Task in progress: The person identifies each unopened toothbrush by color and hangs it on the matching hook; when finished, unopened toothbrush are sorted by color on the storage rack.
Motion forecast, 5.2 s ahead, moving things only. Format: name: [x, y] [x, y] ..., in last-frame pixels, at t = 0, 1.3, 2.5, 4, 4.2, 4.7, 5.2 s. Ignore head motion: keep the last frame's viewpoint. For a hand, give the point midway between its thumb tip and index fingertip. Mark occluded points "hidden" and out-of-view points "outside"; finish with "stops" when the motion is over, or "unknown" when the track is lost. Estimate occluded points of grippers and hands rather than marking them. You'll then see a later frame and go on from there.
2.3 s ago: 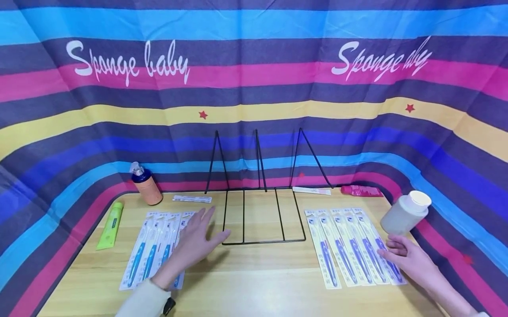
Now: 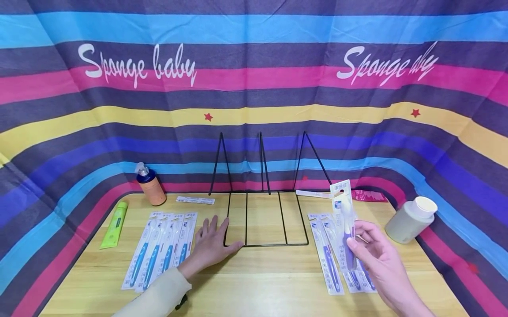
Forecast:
packaged purple toothbrush: [346, 225] [310, 173] [302, 162] stops
right hand: [351, 236] [314, 177] [321, 168] [375, 242] [379, 245] [377, 257] unknown

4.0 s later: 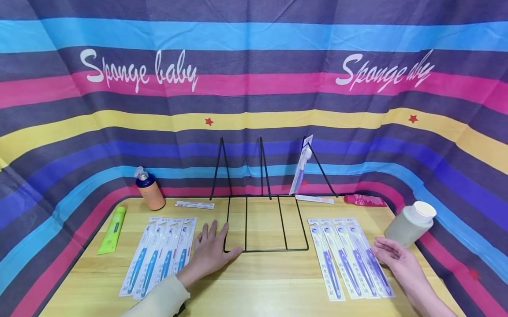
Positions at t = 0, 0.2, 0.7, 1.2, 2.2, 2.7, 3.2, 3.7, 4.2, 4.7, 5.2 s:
packaged purple toothbrush: [369, 257] [369, 257] [369, 257] [366, 254] [358, 246] [355, 235] [340, 232] [329, 227] [316, 199] [309, 183] [307, 175]
right hand: [375, 246] [379, 250] [377, 261] unknown

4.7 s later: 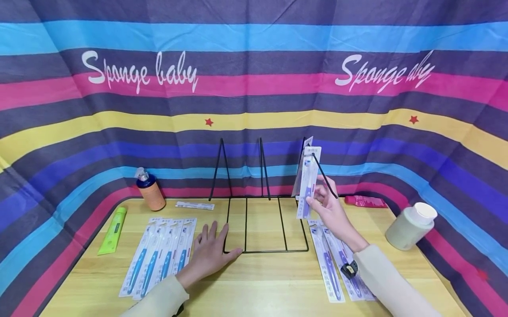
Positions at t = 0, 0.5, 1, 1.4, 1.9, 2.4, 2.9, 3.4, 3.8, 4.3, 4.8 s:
packaged purple toothbrush: [362, 272] [362, 272] [362, 272] [362, 272] [362, 272] [362, 272] [362, 272] [366, 255] [366, 257] [357, 241] [355, 227]
right hand: [312, 189] [310, 181] [316, 181] [325, 188] [346, 210] [363, 245] [364, 262] [368, 262] [365, 259] [363, 244] [361, 231]

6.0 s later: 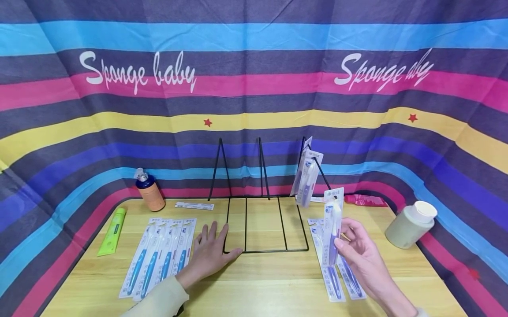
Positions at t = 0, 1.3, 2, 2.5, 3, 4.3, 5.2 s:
packaged purple toothbrush: [332, 228] [315, 188] stops
packaged purple toothbrush: [346, 269] [346, 269] [346, 269] [346, 269] [346, 269] [350, 260] [347, 234]
right hand: [338, 232] [319, 192] [329, 198] [340, 220] [347, 250] [351, 256] [350, 233]

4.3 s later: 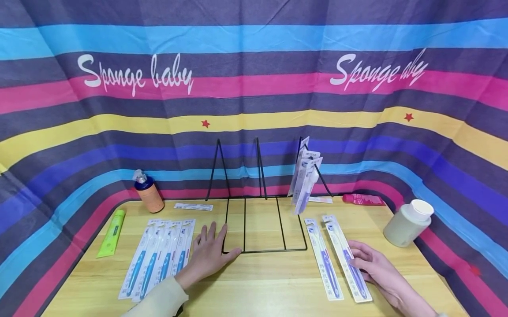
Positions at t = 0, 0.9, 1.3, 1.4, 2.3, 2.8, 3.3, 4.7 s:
packaged purple toothbrush: [347, 258] [343, 232] [340, 227] [338, 227] [316, 207] [309, 187] [307, 178] [306, 180]
right hand: [349, 255] [347, 232] [345, 229] [343, 229] [319, 207] [312, 188] [309, 182] [325, 219]

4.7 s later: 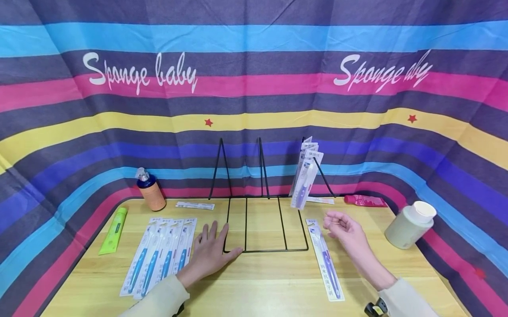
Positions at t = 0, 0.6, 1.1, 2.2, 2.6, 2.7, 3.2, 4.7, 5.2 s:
packaged purple toothbrush: [325, 260] [325, 260] [325, 260] [333, 249] [341, 229] [342, 226] [336, 226] [312, 186] [310, 186]
right hand: [327, 219] [330, 261] [329, 266] [339, 250] [346, 233] [348, 230] [342, 232] [315, 191] [317, 208]

